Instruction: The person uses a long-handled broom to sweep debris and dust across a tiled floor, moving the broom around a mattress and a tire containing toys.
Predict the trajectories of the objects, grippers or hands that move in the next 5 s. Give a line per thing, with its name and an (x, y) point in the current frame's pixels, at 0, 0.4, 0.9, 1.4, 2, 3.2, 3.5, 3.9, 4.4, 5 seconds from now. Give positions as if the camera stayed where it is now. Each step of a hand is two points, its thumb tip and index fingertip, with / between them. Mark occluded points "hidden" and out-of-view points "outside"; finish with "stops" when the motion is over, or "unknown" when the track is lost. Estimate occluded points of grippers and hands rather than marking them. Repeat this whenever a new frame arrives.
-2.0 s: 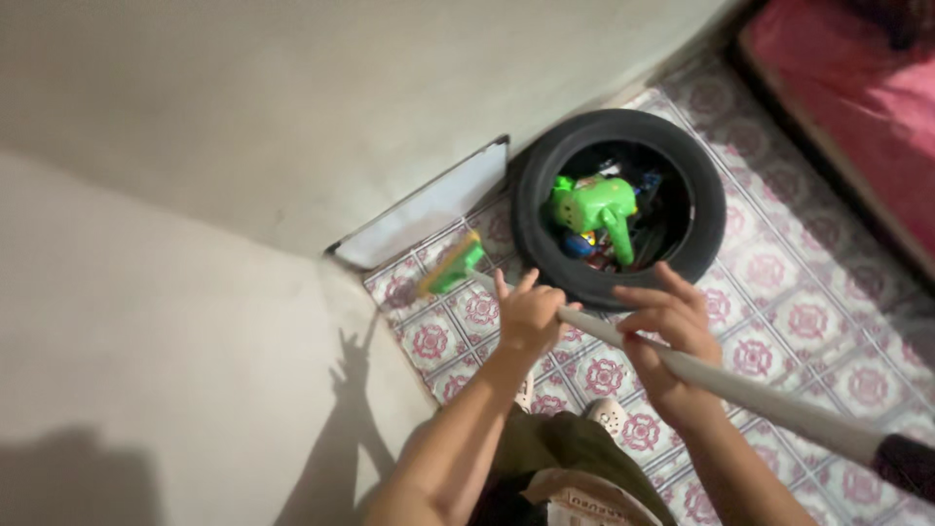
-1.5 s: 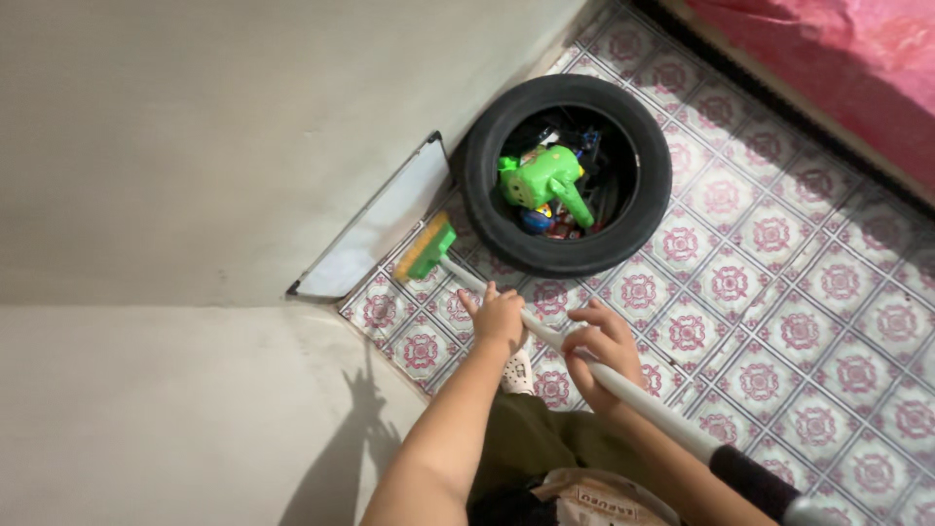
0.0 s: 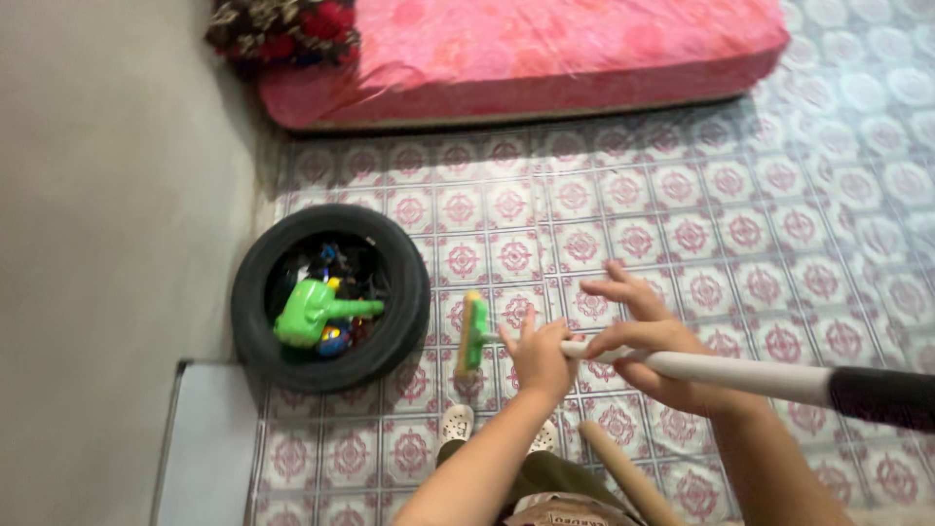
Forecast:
long-handled broom with green head: (643, 359) (603, 393) (751, 465) outside outside outside outside outside outside outside
long brown paper roll: (631, 479) (631, 479) (631, 479) outside outside outside outside outside outside outside
left hand: (580, 339)/(571, 343) (561, 370)/(555, 363) (623, 413)/(643, 405) (691, 519)/(715, 518) outside outside outside outside outside outside
right hand: (607, 371)/(595, 360) (568, 387)/(554, 368) (655, 498)/(709, 493) outside outside outside outside outside outside outside

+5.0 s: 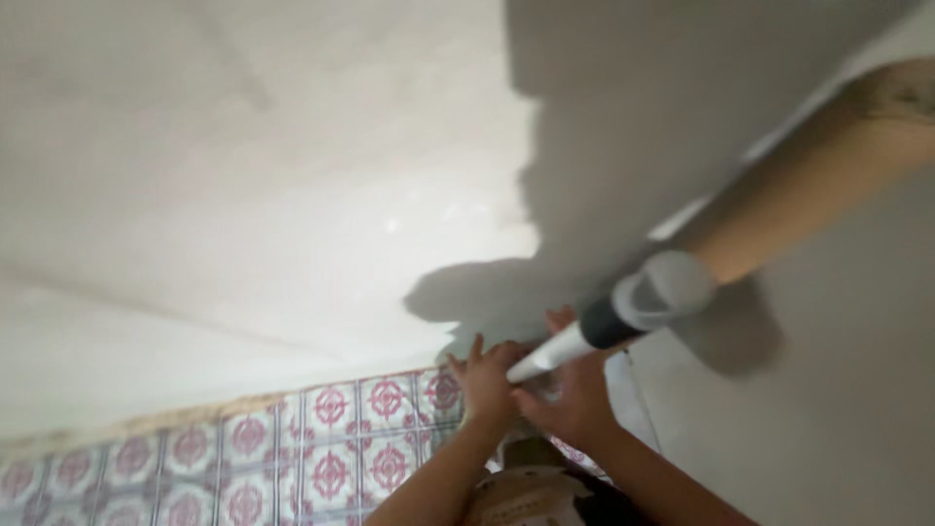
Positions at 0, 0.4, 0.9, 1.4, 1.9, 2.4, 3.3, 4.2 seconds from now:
long-handled broom with green head: (558, 351) (477, 376) (305, 471) outside outside (150, 486) (54, 403) outside
left hand: (521, 376)/(523, 355) (465, 404)/(453, 390) (324, 466)/(307, 455) outside outside (184, 502)/(186, 495) (132, 421)/(121, 416) outside
right hand: (521, 384)/(555, 321) (401, 418)/(385, 410) outside outside outside outside outside outside

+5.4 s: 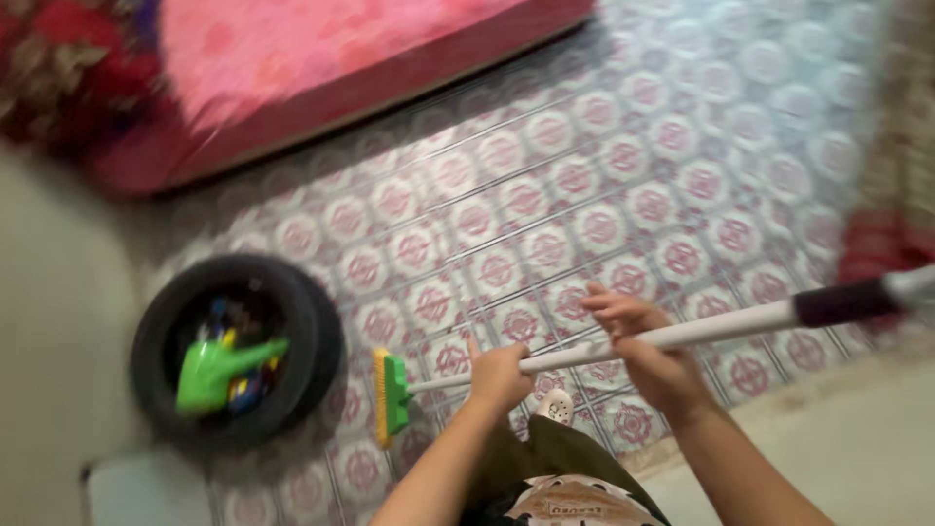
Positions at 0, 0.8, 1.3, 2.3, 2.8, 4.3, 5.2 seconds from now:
long-handled broom with green head: (592, 352) (597, 326) (489, 356) (462, 252) (516, 139) (547, 216) (633, 75)
left hand: (532, 372)/(530, 362) (554, 334)/(551, 315) (449, 383)/(447, 373) (445, 286)/(443, 270) (495, 174)/(494, 160) (515, 268)/(513, 266) (598, 132)/(594, 129)
right hand: (617, 350)/(607, 324) (595, 331)/(592, 335) (467, 365)/(468, 364) (437, 233)/(445, 237) (497, 116)/(500, 111) (535, 203)/(548, 210) (651, 20)/(664, 31)

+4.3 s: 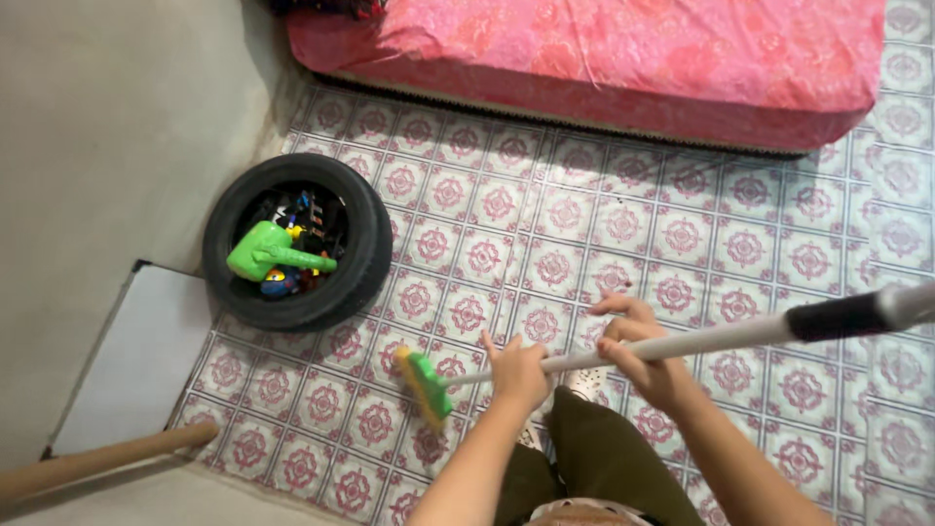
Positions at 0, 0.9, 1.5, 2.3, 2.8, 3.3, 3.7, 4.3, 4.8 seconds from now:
long-handled broom with green head: (606, 355) (790, 289) (795, 274) (786, 255) (645, 203) (589, 177) (533, 178) (552, 113) (520, 43)
left hand: (547, 369)/(546, 365) (715, 305)/(714, 300) (703, 280)/(706, 274) (698, 264)/(700, 248) (582, 225)/(583, 215) (554, 204)/(560, 195) (492, 204)/(499, 201) (514, 156)/(518, 142) (492, 100)/(493, 88)
right hand: (599, 350)/(608, 362) (848, 268)/(857, 285) (804, 263)/(813, 265) (789, 236)/(802, 238) (650, 173)/(658, 181) (570, 143)/(583, 150) (511, 142)/(524, 149) (528, 70)/(543, 75) outside

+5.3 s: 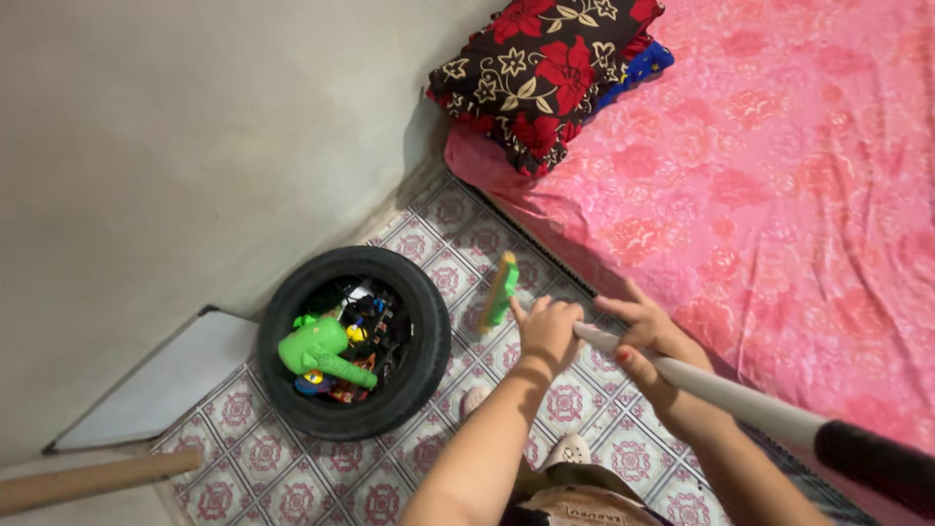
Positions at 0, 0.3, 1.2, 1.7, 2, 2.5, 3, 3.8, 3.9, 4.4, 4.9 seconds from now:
long-handled broom with green head: (628, 352) (568, 284) (453, 208) (482, 163) (478, 183) (552, 197) (507, 249) (654, 452) (689, 481) (650, 509) outside
left hand: (586, 326)/(578, 326) (525, 267)/(529, 264) (432, 216)/(434, 211) (461, 166)/(455, 168) (464, 183)/(465, 184) (525, 220)/(527, 217) (476, 239)/(480, 232) (624, 403)/(617, 395) (638, 422)/(634, 411) (613, 451)/(598, 444) (679, 489)/(662, 476)
right hand: (615, 353)/(621, 355) (543, 267)/(541, 251) (428, 172)/(422, 164) (461, 125)/(456, 121) (461, 146)/(461, 140) (541, 144)/(542, 145) (498, 213)/(500, 207) (660, 454)/(664, 449) (699, 486)/(704, 482) (664, 512)/(668, 512) outside

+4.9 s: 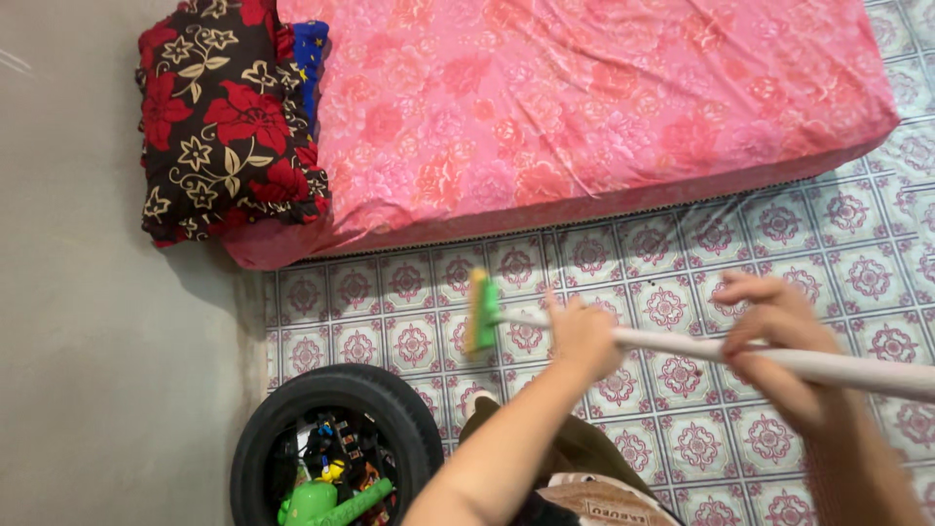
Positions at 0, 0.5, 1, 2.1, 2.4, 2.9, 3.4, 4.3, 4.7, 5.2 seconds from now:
long-handled broom with green head: (687, 346) (686, 378) (669, 361) (669, 337) (832, 310) (803, 317) (862, 392) outside outside outside
left hand: (625, 338)/(608, 341) (622, 343)/(607, 343) (593, 340)/(586, 326) (587, 312)/(583, 305) (743, 285)/(730, 279) (699, 329)/(685, 318) (766, 372)/(748, 370) (783, 496)/(767, 484) outside/(641, 523) outside
right hand: (724, 365)/(725, 364) (686, 390)/(693, 385) (670, 364)/(661, 348) (666, 310)/(659, 300) (872, 293)/(863, 274) (850, 282)/(845, 272) (926, 398)/(912, 383) outside outside outside

